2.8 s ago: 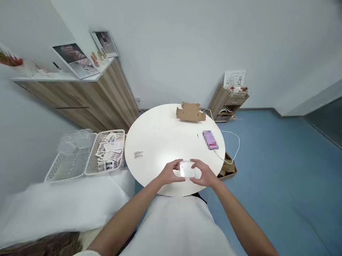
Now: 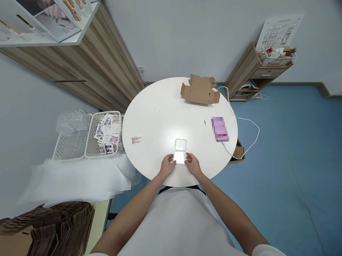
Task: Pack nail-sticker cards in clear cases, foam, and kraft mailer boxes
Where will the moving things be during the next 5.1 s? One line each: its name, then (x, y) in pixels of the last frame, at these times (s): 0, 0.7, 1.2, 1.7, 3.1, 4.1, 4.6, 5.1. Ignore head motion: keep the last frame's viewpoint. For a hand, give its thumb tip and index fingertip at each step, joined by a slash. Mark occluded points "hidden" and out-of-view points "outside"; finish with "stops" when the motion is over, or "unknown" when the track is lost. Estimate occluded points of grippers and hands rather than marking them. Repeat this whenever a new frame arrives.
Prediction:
nail-sticker card: (136, 140) (136, 140) (136, 140) (136, 140) (137, 141) (177, 159) (181, 155) (181, 155)
left hand: (175, 162)/(174, 156) (176, 162)/(175, 155) (176, 162)/(174, 155) (164, 168)/(164, 161) (134, 145)/(133, 137) (173, 166)/(174, 154) (178, 161)/(178, 150) (177, 163)/(176, 150)
right hand: (187, 162)/(186, 154) (187, 162)/(186, 155) (187, 162)/(187, 154) (188, 160)/(191, 153) (141, 145)/(141, 136) (181, 166)/(182, 154) (186, 161)/(186, 150) (185, 162)/(186, 150)

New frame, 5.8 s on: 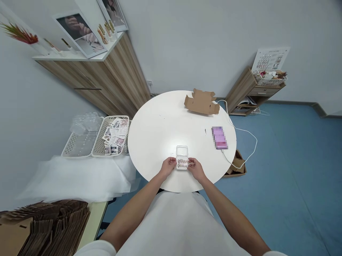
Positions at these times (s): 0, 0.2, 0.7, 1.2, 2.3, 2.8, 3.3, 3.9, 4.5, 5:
clear plastic hinged case: (182, 159) (184, 158) (186, 161) (188, 163) (181, 160) (154, 153) (138, 142) stops
nail-sticker card: (182, 164) (184, 163) (186, 165) (188, 163) (181, 161) (154, 154) (138, 143) stops
left hand: (177, 162)/(176, 160) (179, 161)/(177, 159) (180, 164)/(179, 160) (180, 162)/(182, 161) (176, 169)/(175, 161) (150, 158)/(150, 153) (133, 146)/(135, 143) (135, 147)/(134, 142) (122, 180)/(121, 176) (102, 187)/(97, 180)
right hand: (189, 167)/(188, 159) (191, 161)/(191, 157) (194, 157)/(193, 152) (196, 163)/(194, 157) (187, 163)/(188, 157) (160, 160)/(162, 150) (141, 148)/(143, 140) (141, 148)/(147, 139) (143, 164)/(143, 158) (99, 182)/(100, 177)

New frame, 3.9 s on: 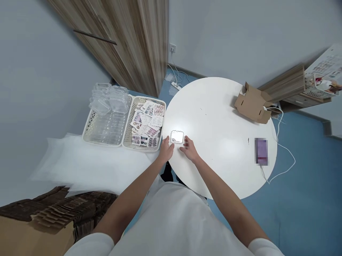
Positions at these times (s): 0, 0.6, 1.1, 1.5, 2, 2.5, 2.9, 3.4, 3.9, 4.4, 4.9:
white foam sheet: hidden hidden hidden (106, 167) (111, 164) (121, 171) (179, 164) (224, 168) (217, 162) (216, 159) (216, 159)
left hand: (173, 144)/(169, 136) (162, 182)/(158, 174) (138, 183)/(129, 173) (131, 182)/(121, 172) (129, 182)/(120, 174) (126, 179)/(117, 176) (180, 176)/(170, 162) (212, 173)/(204, 156) (205, 167)/(198, 155) (207, 175)/(207, 166) (197, 167)/(194, 156)
right hand: (181, 148)/(186, 136) (185, 169)/(183, 159) (139, 182)/(137, 174) (118, 172)/(121, 161) (115, 166)/(120, 155) (128, 171)/(129, 159) (205, 179)/(207, 166) (245, 182)/(244, 178) (232, 181)/(228, 173) (229, 180)/(225, 176) (219, 172)/(217, 167)

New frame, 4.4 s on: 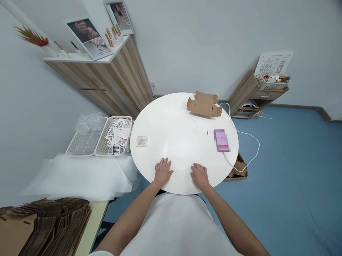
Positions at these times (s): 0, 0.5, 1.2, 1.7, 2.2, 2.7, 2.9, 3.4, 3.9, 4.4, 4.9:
clear plastic hinged case: (142, 142) (142, 142) (142, 142) (160, 149) (182, 166) (181, 170) (182, 169) (180, 174) (180, 174) (180, 176) (180, 180)
nail-sticker card: (142, 142) (142, 142) (141, 142) (160, 150) (182, 167) (181, 171) (182, 171) (180, 176) hidden hidden hidden
white foam sheet: (181, 156) (181, 156) (181, 156) (181, 156) (181, 156) (181, 156) (181, 156) (178, 162) (179, 162) (180, 165) (179, 167)
left hand: (171, 171)/(171, 163) (158, 163)/(156, 155) (137, 148)/(138, 144) (152, 155)/(155, 151) (175, 171)/(178, 167) (174, 176)/(177, 171) (175, 178)/(176, 169) (175, 194)/(179, 174) (175, 189)/(178, 174) (174, 181)/(179, 175) (174, 183)/(177, 179)
right hand: (193, 173)/(191, 170) (178, 165)/(177, 161) (142, 152)/(145, 143) (165, 160)/(164, 152) (190, 178)/(186, 170) (190, 182)/(185, 174) (188, 181)/(186, 171) (183, 188)/(182, 175) (187, 182)/(183, 177) (182, 188)/(183, 178) (188, 184)/(184, 180)

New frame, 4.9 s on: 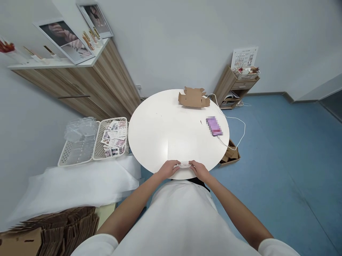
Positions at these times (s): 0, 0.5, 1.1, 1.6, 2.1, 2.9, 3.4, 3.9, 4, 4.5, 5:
clear plastic hinged case: (184, 165) (184, 157) (183, 157) hidden hidden hidden hidden hidden hidden hidden hidden
white foam sheet: (181, 156) (182, 152) (181, 152) (180, 151) (179, 157) (181, 155) (183, 155) (182, 155) (182, 155) (177, 155) (174, 158)
left hand: (179, 168)/(181, 165) (179, 154)/(179, 156) (175, 154)/(174, 152) (180, 163)/(182, 155) (180, 168)/(181, 162) (170, 155)/(168, 148) (177, 166)/(183, 157) (178, 167)/(184, 157) (178, 167)/(184, 157) (172, 164)/(165, 156) (169, 161)/(166, 160)
right hand: (192, 167)/(188, 164) (190, 153)/(187, 153) (193, 154)/(190, 152) (187, 164)/(185, 156) (186, 168)/(186, 163) (191, 153)/(195, 146) (190, 157)/(195, 153) (190, 154)/(194, 152) (190, 153)/(190, 152) (185, 157)/(185, 152) (181, 161)/(180, 155)

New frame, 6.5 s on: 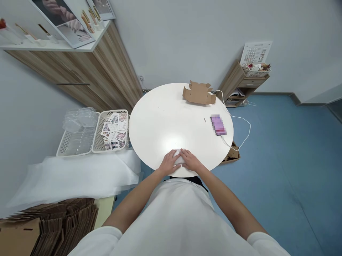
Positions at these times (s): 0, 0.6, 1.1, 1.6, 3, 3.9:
white foam sheet: (179, 157) (179, 153) (181, 149) (178, 146) (131, 125) (129, 133)
left hand: (180, 166)/(181, 156) (177, 154)/(175, 151) (175, 153)/(172, 152) (174, 158)/(172, 153) (142, 139)/(136, 134) (99, 195)/(97, 190)
right hand: (183, 166)/(179, 154) (183, 150)/(185, 155) (184, 154)/(185, 149) (183, 156)/(182, 150) (145, 135)/(147, 127) (118, 175)/(115, 172)

